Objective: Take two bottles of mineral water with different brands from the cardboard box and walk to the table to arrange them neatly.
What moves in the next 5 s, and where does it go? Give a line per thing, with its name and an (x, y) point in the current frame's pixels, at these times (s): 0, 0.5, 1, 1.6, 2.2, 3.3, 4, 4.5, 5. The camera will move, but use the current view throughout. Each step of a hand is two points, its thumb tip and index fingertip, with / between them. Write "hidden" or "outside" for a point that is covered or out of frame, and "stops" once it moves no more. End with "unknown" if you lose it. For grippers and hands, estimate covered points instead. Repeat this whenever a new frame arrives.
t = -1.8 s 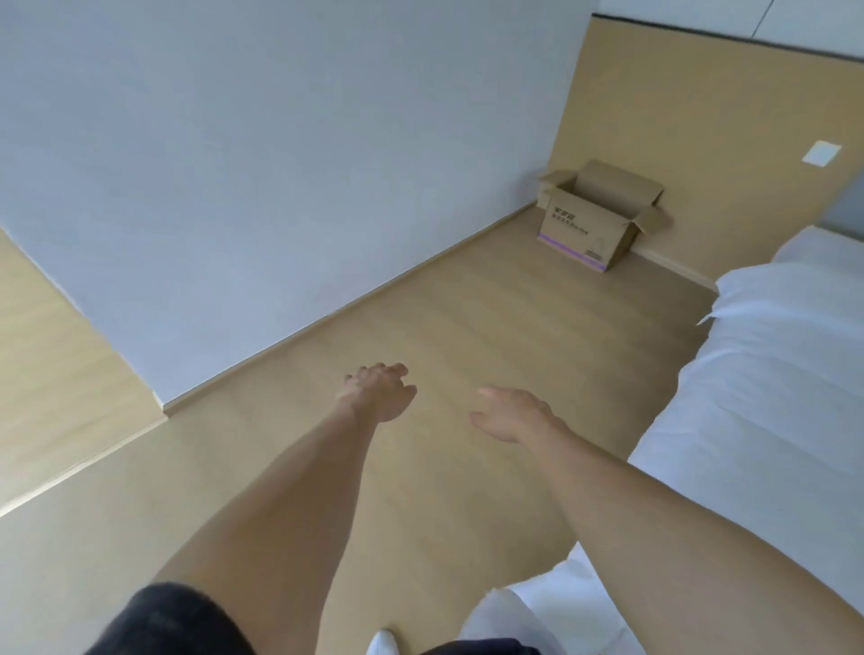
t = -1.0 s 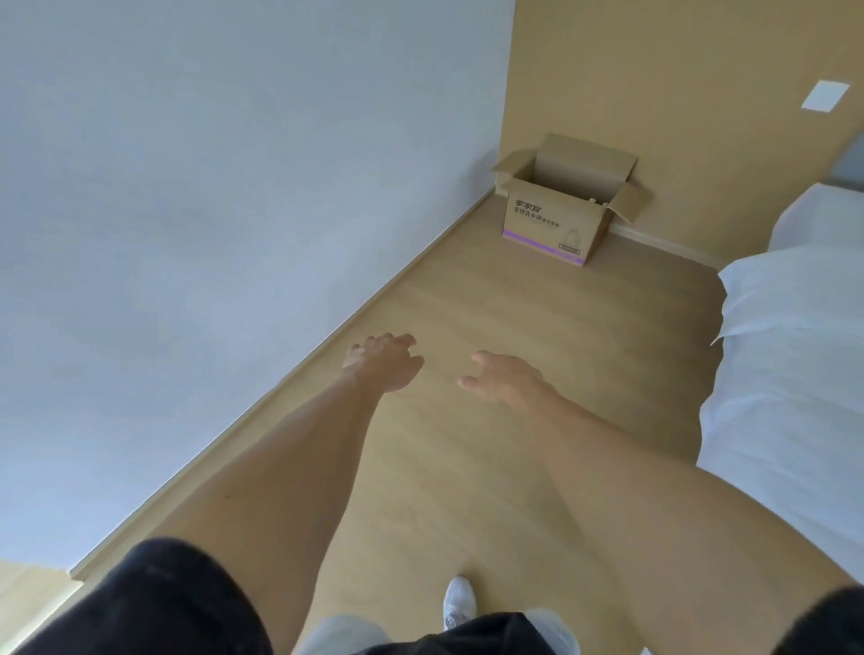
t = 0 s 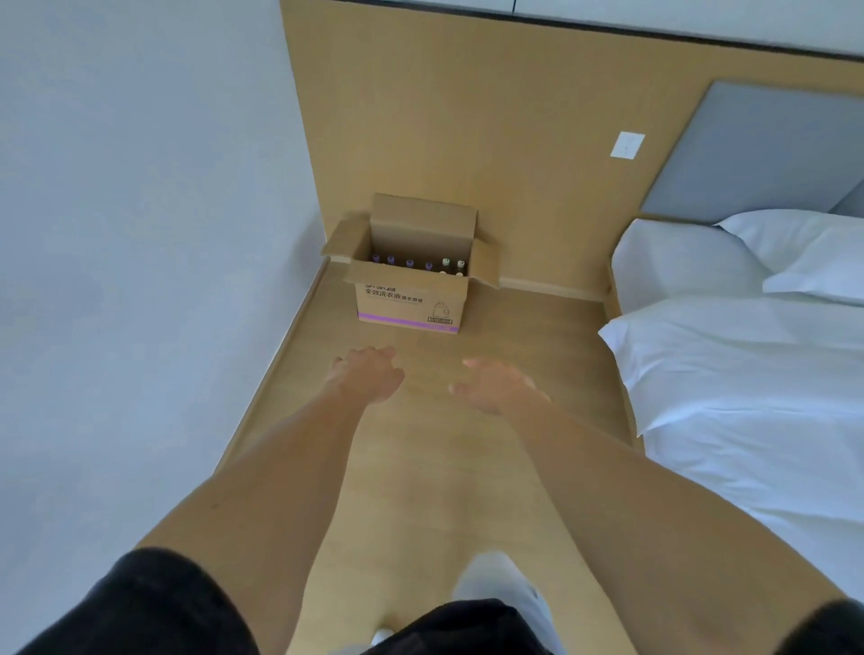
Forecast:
green-label water bottle: hidden hidden hidden (414, 277) (414, 277) (414, 291) (414, 273) (419, 208) (424, 156)
white-capped water bottle with red and white label: hidden hidden hidden (434, 282) (434, 282) (432, 292) (427, 280) (435, 216) (442, 169)
left hand: (393, 369)/(388, 357) (395, 252)/(392, 250) (413, 199)/(410, 200) (405, 183)/(404, 187) (398, 233)/(396, 234) (412, 293)/(417, 289) (412, 277)/(418, 274) (426, 200)/(425, 207) (437, 146)/(437, 159)
right hand: (451, 384)/(465, 357) (435, 265)/(446, 258) (446, 210)/(454, 211) (427, 187)/(437, 189) (426, 234)/(432, 237) (436, 292)/(432, 288) (427, 281)/(428, 276) (436, 208)/(438, 209) (455, 141)/(445, 160)

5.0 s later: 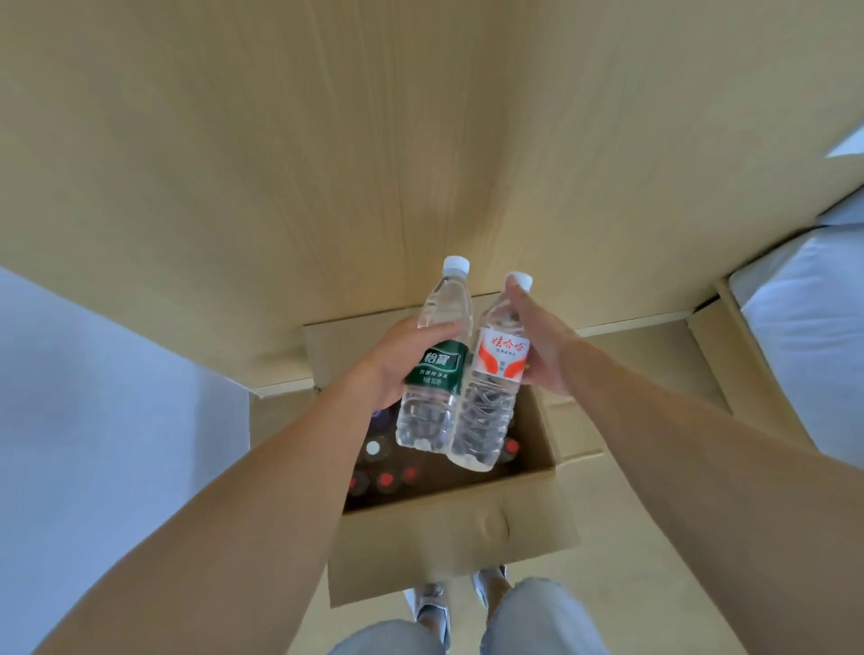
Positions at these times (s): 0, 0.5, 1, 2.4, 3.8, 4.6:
green-label water bottle: (436, 362) (500, 353) (735, 391) hidden hidden hidden
white-capped water bottle with red and white label: (494, 378) (566, 385) (811, 450) hidden hidden hidden
left hand: (467, 327)/(463, 336) (552, 356)/(541, 327) (825, 404)/(777, 359) unknown
right hand: (504, 278)/(481, 323) (564, 308)/(558, 312) outside/(764, 362) unknown

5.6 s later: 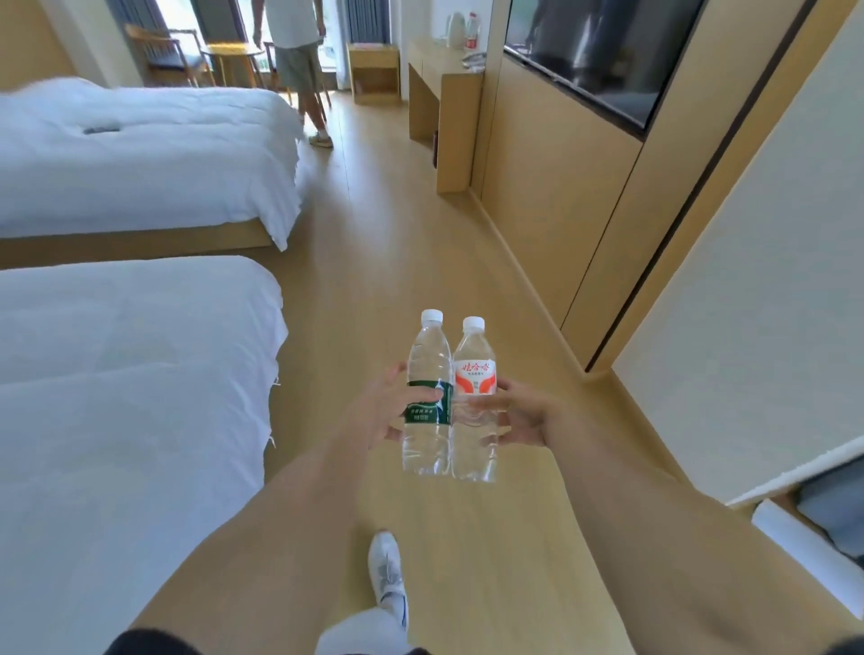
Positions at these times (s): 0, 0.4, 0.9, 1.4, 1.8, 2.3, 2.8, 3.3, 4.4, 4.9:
green-label water bottle: (428, 398) (401, 274) (384, 204) (388, 151) (388, 135) (378, 106) (366, 90) (369, 69) (389, 49) (418, 37)
white-capped water bottle with red and white label: (474, 402) (436, 277) (412, 210) (409, 153) (407, 136) (395, 110) (381, 93) (382, 74) (399, 50) (427, 39)
left hand: (447, 398)/(429, 370) (409, 273)/(401, 256) (391, 203)/(384, 194) (394, 145)/(384, 142) (393, 129)/(385, 129) (381, 101)/(376, 102) (371, 85)/(364, 86) (373, 63)/(366, 66) (392, 45)/(390, 46) (421, 34)/(420, 35)
right hand: (466, 410)/(465, 390) (428, 278)/(429, 271) (405, 209)/(408, 207) (404, 151)/(404, 153) (403, 134)/(403, 136) (391, 107)/(393, 110) (378, 90)/(378, 94) (380, 71)/(379, 74) (396, 49)/(398, 50) (425, 38)/(427, 39)

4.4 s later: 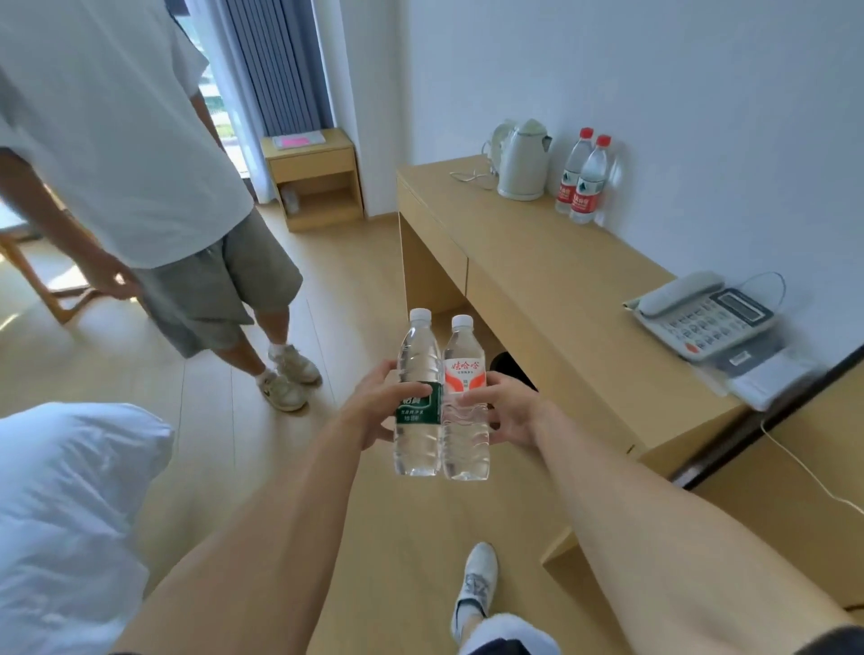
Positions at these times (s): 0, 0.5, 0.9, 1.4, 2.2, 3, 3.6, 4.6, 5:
green-label water bottle: (419, 398) (485, 268) (543, 240) (576, 208) (589, 203) (599, 186) (603, 184) stops
white-capped water bottle with red and white label: (464, 401) (519, 279) (571, 261) (595, 233) (611, 220) (611, 213) (613, 214) (629, 201) (630, 202)
left hand: (432, 393)/(414, 369) (498, 257)/(488, 246) (551, 229)/(551, 224) (568, 204)/(587, 195) (582, 207)/(603, 179) (600, 181)/(606, 162) (608, 171)/(624, 148) stops
right hand: (455, 409)/(455, 386) (516, 269)/(517, 262) (562, 247)/(571, 244) (577, 220)/(607, 213) (591, 214)/(620, 200) (600, 197)/(630, 182) (603, 198)/(633, 186) (623, 190)/(646, 183) (623, 194)/(646, 188)

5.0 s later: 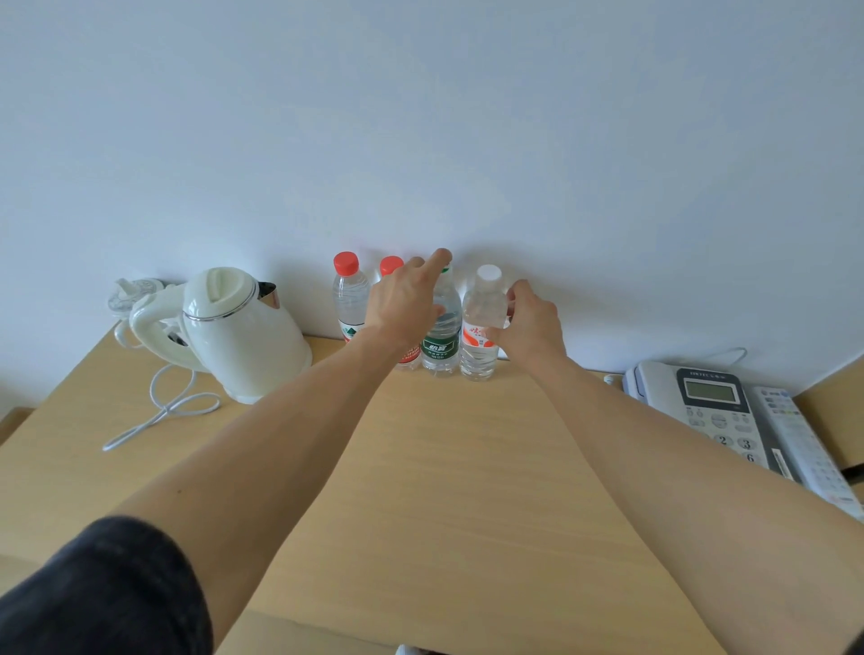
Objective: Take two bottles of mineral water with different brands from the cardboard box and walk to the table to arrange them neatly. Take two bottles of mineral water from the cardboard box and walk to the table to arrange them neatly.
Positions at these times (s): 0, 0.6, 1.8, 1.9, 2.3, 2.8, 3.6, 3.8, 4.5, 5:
left hand: (437, 306)/(441, 261) (413, 291)/(429, 254) outside outside unknown
right hand: (485, 332)/(509, 309) (503, 329)/(515, 297) outside outside unknown

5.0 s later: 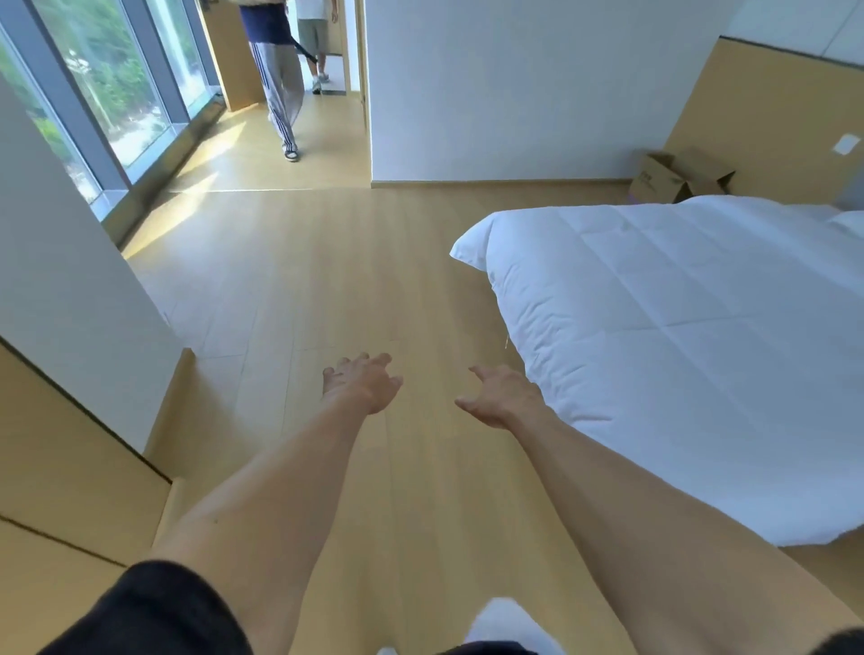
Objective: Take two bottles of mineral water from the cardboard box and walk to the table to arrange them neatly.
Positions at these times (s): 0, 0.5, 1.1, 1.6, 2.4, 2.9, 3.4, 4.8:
left hand: (401, 375)/(388, 357) (397, 273)/(384, 265) (407, 204)/(396, 199) (410, 158)/(406, 156) (424, 120)/(420, 119) (450, 108)/(449, 108) (481, 96)/(483, 98) (587, 99)/(590, 102)
right hand: (458, 397)/(472, 366) (426, 281)/(438, 270) (431, 214)/(437, 209) (430, 163)/(439, 162) (439, 126)/(445, 128) (460, 112)/(467, 116) (488, 100)/(496, 104) (592, 103)/(600, 108)

